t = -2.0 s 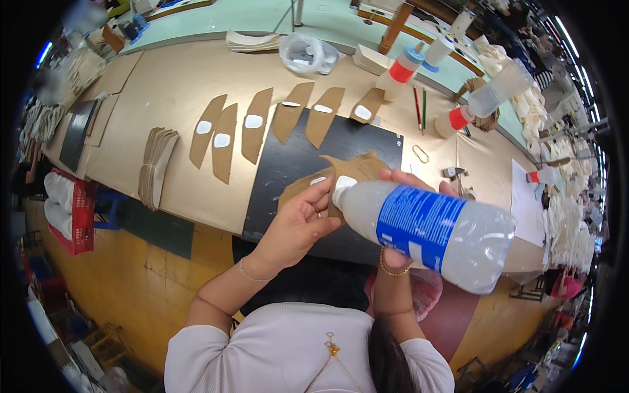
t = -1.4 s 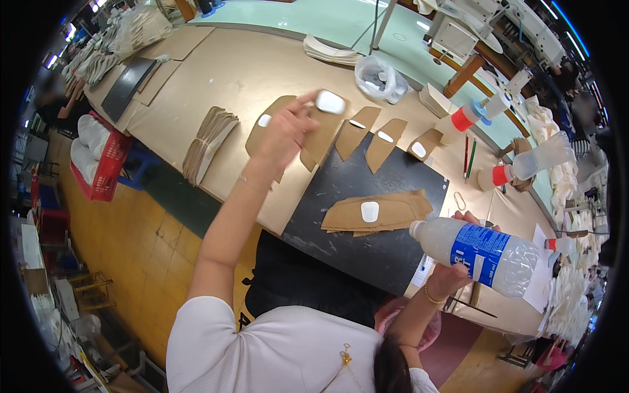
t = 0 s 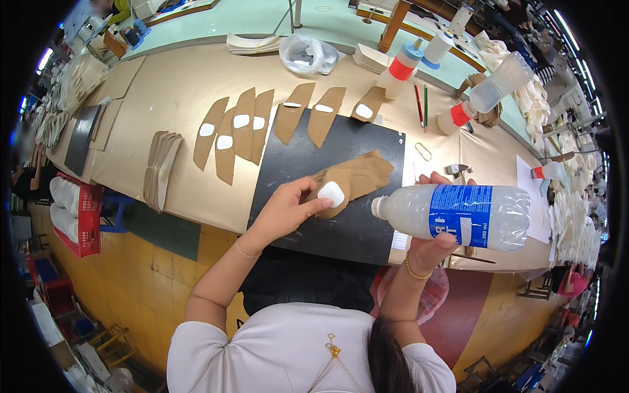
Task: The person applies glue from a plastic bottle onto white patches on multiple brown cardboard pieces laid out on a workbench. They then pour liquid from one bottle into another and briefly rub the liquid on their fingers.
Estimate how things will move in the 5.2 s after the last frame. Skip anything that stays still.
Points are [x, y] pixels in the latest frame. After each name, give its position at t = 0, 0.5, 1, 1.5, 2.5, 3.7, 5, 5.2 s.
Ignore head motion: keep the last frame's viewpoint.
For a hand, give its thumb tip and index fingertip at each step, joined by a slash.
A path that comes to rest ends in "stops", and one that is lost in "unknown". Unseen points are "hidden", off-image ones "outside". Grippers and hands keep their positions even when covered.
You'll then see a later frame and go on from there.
clear plastic bottle with blue label: [455, 214] [441, 211] [440, 216] [443, 220] [464, 202] [457, 221] [465, 234] [460, 238]
brown cardboard piece with white patch: [331, 195] [352, 193] [354, 194] [360, 191] [215, 124] stops
brown cardboard piece with white patch: hidden [322, 187] [322, 187] [322, 187] [322, 187] [342, 205] [373, 198] [371, 198]
left hand: [328, 202]/[324, 193] [351, 216]/[356, 181] [354, 216]/[359, 180] [358, 219]/[363, 180] [208, 141]/[201, 130] [338, 216]/[342, 199] [370, 224]/[372, 186] [367, 223]/[370, 187]
right hand: [446, 238]/[470, 177] [409, 238]/[460, 170] [401, 257]/[457, 170] [408, 256]/[466, 178] [451, 222]/[479, 171] [451, 244]/[473, 188] [420, 272]/[487, 196] [429, 274]/[488, 190]

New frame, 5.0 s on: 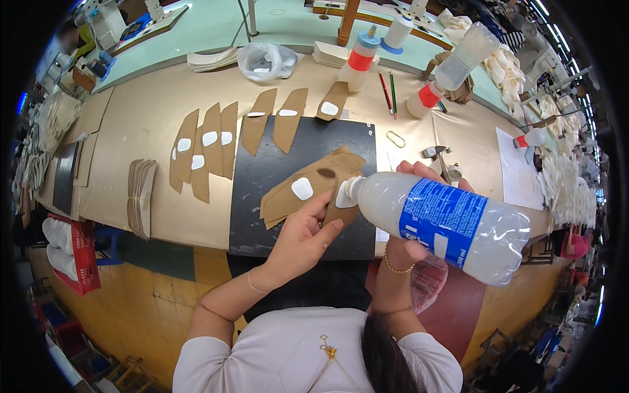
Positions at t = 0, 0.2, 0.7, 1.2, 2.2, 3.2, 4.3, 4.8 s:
clear plastic bottle with blue label: [441, 220] [436, 225] [421, 221] [434, 201] [430, 209] [460, 231] [441, 233] [459, 200]
brown cardboard piece with white patch: [343, 196] [340, 196] [324, 191] [200, 173] [201, 178] stops
brown cardboard piece with white patch: [302, 189] [302, 189] [302, 189] [302, 189] [304, 188] [345, 182] [355, 174] [291, 130]
left hand: [344, 223]/[342, 184] [341, 222]/[339, 185] [333, 216]/[333, 178] [193, 186]/[196, 166] [300, 206]/[284, 191] [341, 202]/[341, 168] [354, 205]/[353, 166] [288, 156]/[290, 117]
right hand: [398, 266]/[461, 176] [406, 268]/[461, 170] [391, 256]/[444, 169] [411, 229]/[456, 163] [407, 240]/[444, 166] [446, 277]/[482, 188] [392, 282]/[475, 190] [438, 222]/[479, 165]

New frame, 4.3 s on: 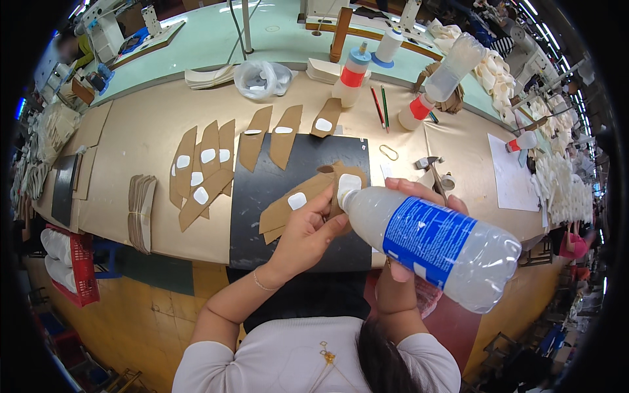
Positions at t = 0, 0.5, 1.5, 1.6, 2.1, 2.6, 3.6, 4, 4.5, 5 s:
clear plastic bottle with blue label: [430, 242] [450, 209] [447, 216] [448, 216] [444, 218] [430, 211] [422, 213] [436, 204] [430, 202] [422, 205]
brown cardboard piece with white patch: [348, 189] [285, 148] [214, 84] [238, 104] [266, 94] [266, 104] [266, 104] [266, 96] [263, 73] [263, 135]
brown cardboard piece with white patch: [253, 137] [253, 137] [253, 137] [253, 137] [253, 137] [267, 74] [243, 141] [239, 137] stops
left hand: [348, 219]/[347, 181] [284, 174]/[285, 135] [213, 82]/[203, 71] [234, 106]/[224, 91] [263, 92]/[256, 77] [244, 64]/[246, 56] [247, 124]/[237, 114] [267, 93]/[260, 95] [259, 65]/[257, 61] [262, 143]/[251, 130]
right hand: [385, 290]/[462, 199] [429, 232]/[469, 173] [431, 240]/[466, 180] [435, 240]/[467, 180] [427, 245]/[461, 179] [421, 242]/[443, 170] [415, 242]/[432, 175] [432, 226]/[444, 174] [421, 225]/[436, 171] [413, 230]/[428, 173]

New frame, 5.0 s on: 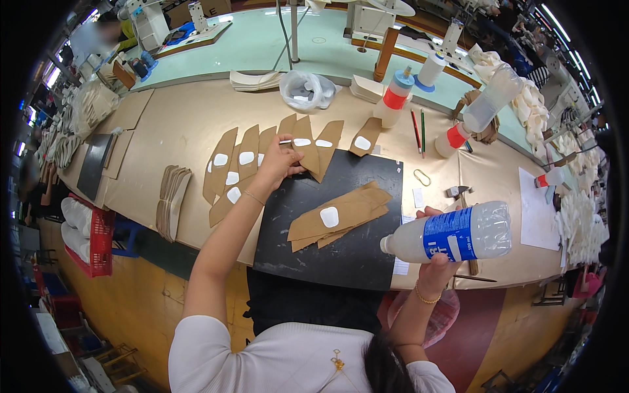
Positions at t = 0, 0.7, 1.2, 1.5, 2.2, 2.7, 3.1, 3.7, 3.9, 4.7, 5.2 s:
clear plastic bottle with blue label: [448, 235] [449, 235] [446, 238] [451, 239] [435, 252] [441, 251] [434, 234] [408, 231] [466, 241] [450, 236] [450, 231]
brown cardboard piece with white patch: [330, 216] [330, 216] [330, 216] [346, 225] [360, 232] [365, 230] [356, 197] [362, 210] [366, 219] [373, 227] [373, 224]
left hand: [302, 153]/[292, 138] [326, 221]/[318, 199] [318, 227]/[311, 220] [333, 229]/[336, 221] [358, 257]/[368, 234] [359, 256]/[372, 226] [350, 207]/[366, 181] [350, 229]/[367, 194] [354, 238]/[368, 206] [363, 250]/[376, 218] [362, 246]/[374, 215]
right hand: [437, 258]/[458, 204] [445, 262]/[459, 203] [438, 264]/[455, 205] [445, 268]/[462, 205] [404, 282]/[457, 206] [402, 277]/[465, 211] [469, 241]/[426, 200] [445, 235]/[400, 203] [495, 257]/[468, 200] [422, 263]/[468, 196] [419, 259]/[469, 191]

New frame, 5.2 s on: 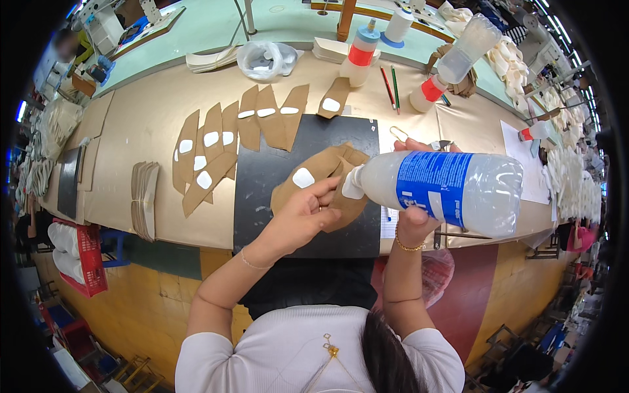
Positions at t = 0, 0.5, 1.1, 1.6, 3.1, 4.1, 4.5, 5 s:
clear plastic bottle with blue label: [437, 189] [429, 189] [362, 179] [378, 184] [414, 198] [425, 212] [416, 214] [410, 218]
brown cardboard piece with white patch: [350, 189] [329, 166] [293, 158] [233, 209] [198, 211] stops
brown cardboard piece with white patch: [304, 178] [304, 178] [304, 178] [304, 178] [309, 181] [333, 202] [334, 204] [330, 190]
left hand: [342, 215]/[351, 179] [315, 182]/[327, 154] [268, 175]/[288, 147] [210, 215]/[226, 196] [303, 189]/[291, 186] [340, 226]/[343, 195] [340, 227]/[343, 194] [335, 223]/[340, 184]
right hand: [406, 223]/[453, 144] [465, 204]/[415, 155] [396, 180]/[347, 156] [414, 184]/[366, 157] [449, 213]/[410, 167] [394, 249]/[443, 165] [375, 256]/[431, 158] [367, 263]/[428, 157]

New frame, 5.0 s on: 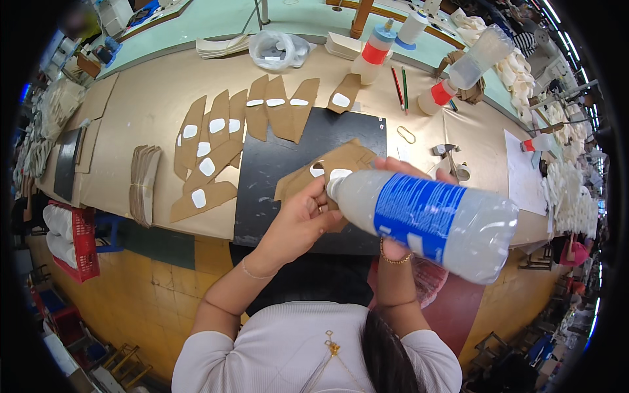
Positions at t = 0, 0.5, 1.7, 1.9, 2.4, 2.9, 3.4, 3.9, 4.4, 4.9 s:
clear plastic bottle with blue label: [423, 216] [443, 191] [445, 196] [448, 193] [437, 194] [429, 193] [428, 199] [453, 194] [444, 186] [444, 194]
brown cardboard piece with white patch: [338, 185] [315, 183] [272, 140] stops
brown cardboard piece with white patch: [316, 169] hidden [329, 177] [337, 184] [341, 180] [340, 180] [340, 174] [329, 118] [325, 126] [325, 126]
left hand: [342, 218]/[349, 179] [295, 203]/[317, 163] [321, 198]/[321, 170] [334, 201]/[337, 174] [342, 206]/[343, 169] [343, 207]/[347, 167] [341, 200]/[340, 161] [323, 125]/[322, 103] [316, 186]/[308, 161] [316, 190]/[303, 175]
right hand: [378, 259]/[441, 158] [425, 214]/[457, 155] [440, 219]/[456, 160] [439, 220]/[461, 153] [413, 229]/[455, 148] [397, 230]/[446, 144] [392, 232]/[448, 151] [433, 209]/[469, 160] [435, 210]/[457, 151] [433, 216]/[457, 157]

